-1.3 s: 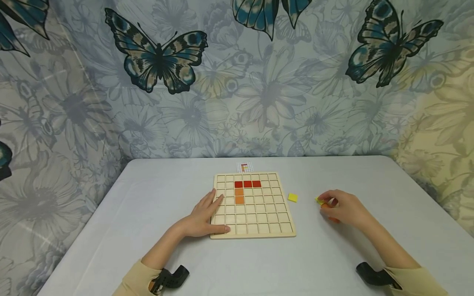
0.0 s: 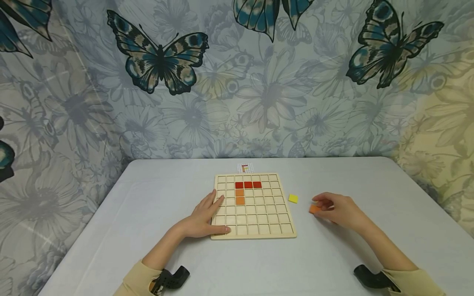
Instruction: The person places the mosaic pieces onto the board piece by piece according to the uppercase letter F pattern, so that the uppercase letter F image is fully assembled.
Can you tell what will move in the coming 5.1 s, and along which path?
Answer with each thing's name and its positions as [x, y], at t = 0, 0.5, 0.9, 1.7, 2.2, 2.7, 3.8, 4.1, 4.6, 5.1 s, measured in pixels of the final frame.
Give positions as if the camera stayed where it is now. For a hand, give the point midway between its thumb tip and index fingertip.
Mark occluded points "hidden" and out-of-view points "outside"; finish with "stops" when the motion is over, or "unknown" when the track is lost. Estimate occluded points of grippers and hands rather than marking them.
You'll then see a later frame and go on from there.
orange square tile: [315, 210] [297, 210] [284, 209] [254, 210] [243, 209] stops
right hand: [320, 209] [303, 210] [290, 210] [260, 210] [248, 210] [247, 210] [292, 211] [306, 213] [329, 216] [335, 218]

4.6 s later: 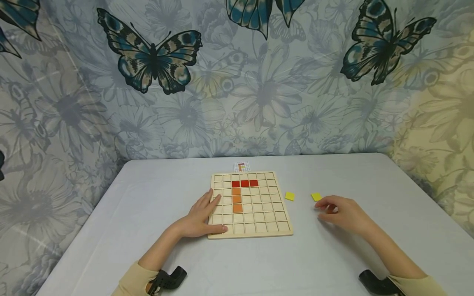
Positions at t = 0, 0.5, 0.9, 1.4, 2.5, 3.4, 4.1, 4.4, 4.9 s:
orange square tile: [331, 215] [331, 215] [317, 213] [316, 214] [293, 212] [265, 215] [247, 218] [242, 218] [238, 218]
right hand: [324, 213] [331, 215] [322, 215] [323, 215] [299, 212] [272, 216] [252, 219] [248, 219] [245, 219]

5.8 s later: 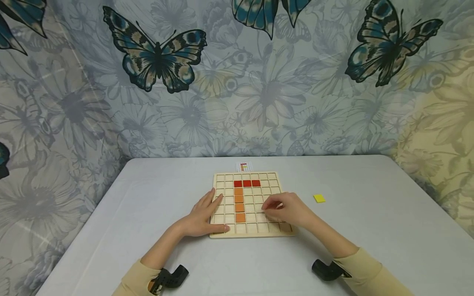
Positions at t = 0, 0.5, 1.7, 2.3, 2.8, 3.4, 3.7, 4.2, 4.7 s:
yellow square tile: [292, 196] [292, 196] [292, 196] [281, 197] [270, 199] [257, 200] [254, 200] [250, 199] [248, 199]
right hand: [271, 212] [294, 198] [300, 197] [288, 198] [278, 199] [265, 201] [262, 201] [257, 200] [256, 199]

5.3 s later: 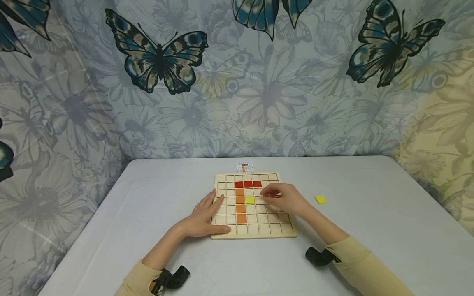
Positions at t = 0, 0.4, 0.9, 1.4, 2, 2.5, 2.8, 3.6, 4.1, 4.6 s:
yellow square tile: [321, 199] [321, 199] [321, 199] [321, 199] [318, 200] [316, 200] [310, 199] [291, 199] [277, 200] [266, 200]
right hand: [269, 198] [284, 197] [305, 197] [323, 199] [325, 202] [324, 201] [319, 200] [298, 200] [284, 201] [273, 202]

